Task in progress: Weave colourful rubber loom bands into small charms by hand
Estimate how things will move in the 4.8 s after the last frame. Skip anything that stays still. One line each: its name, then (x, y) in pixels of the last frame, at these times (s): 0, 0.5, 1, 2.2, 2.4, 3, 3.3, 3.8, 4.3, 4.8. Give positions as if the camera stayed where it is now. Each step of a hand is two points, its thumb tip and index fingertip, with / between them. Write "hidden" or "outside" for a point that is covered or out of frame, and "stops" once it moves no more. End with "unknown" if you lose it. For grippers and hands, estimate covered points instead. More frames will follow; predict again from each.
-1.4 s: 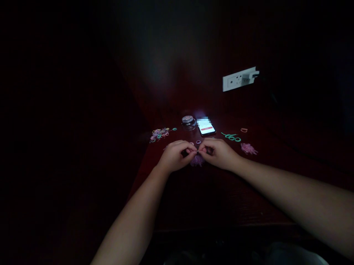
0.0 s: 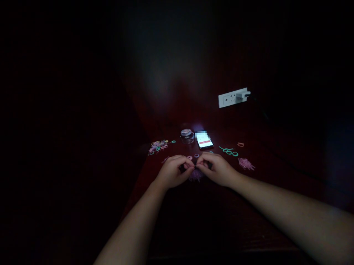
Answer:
yellow-green loom band: (195, 167) (195, 167) (176, 175) hidden hidden hidden hidden hidden hidden hidden
purple loom band: hidden hidden hidden hidden hidden (170, 159) (168, 159) (162, 159) (194, 160) (196, 163)
left hand: (192, 169)/(193, 168) (191, 170)/(192, 170) (175, 175)/(177, 174) (163, 161)/(163, 162) (165, 158)/(166, 159) (167, 160)/(167, 162) (166, 159)/(164, 160) (161, 158)/(162, 156) (192, 159)/(188, 161) (195, 162)/(191, 164)

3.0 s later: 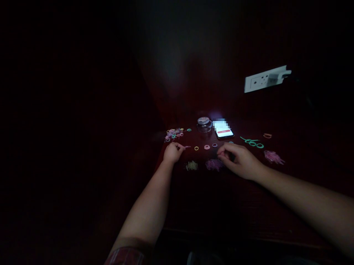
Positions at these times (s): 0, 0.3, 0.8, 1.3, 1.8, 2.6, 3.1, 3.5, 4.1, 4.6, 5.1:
purple loom band: (186, 147) (184, 147) (178, 146) (214, 150) stops
left hand: (183, 148)/(183, 150) (182, 146)/(181, 148) (178, 146)/(178, 144) (212, 149)/(208, 150) (215, 152)/(211, 154) (214, 151)/(217, 148) (214, 151)/(215, 149) (213, 152)/(214, 151) (215, 155)/(215, 151) (214, 153)/(216, 150) (212, 152)/(215, 150)
right hand: (220, 157)/(219, 158) (220, 157)/(220, 159) (220, 158)/(219, 159) (218, 158)/(219, 156) (218, 155)/(219, 155) (220, 152)/(219, 156) (222, 151)/(219, 151) (220, 153)/(214, 146) (220, 151)/(218, 152) stops

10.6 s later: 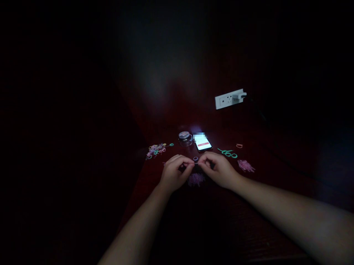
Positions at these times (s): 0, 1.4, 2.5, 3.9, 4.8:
purple loom band: (196, 163) (196, 174) hidden hidden hidden
purple loom band: hidden hidden hidden (164, 164) (195, 168)
left hand: (192, 165)/(193, 165) (186, 167)/(190, 167) (163, 164)/(163, 166) (163, 163)/(164, 160) (193, 169)/(188, 168)
right hand: (200, 164)/(200, 167) (202, 173)/(202, 175) (201, 170)/(202, 175) (200, 170)/(203, 175) (198, 171)/(199, 169)

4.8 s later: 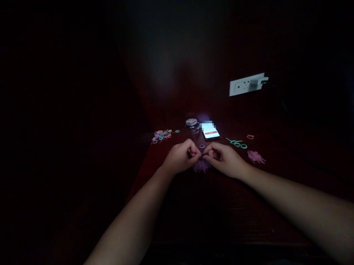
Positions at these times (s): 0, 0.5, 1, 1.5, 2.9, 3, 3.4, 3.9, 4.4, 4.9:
left hand: (199, 155)/(194, 153) (199, 155)/(199, 153) (202, 156)/(201, 153) (200, 155)/(199, 152) (199, 154)/(201, 151) (200, 154)/(202, 150) (200, 154)/(201, 150) stops

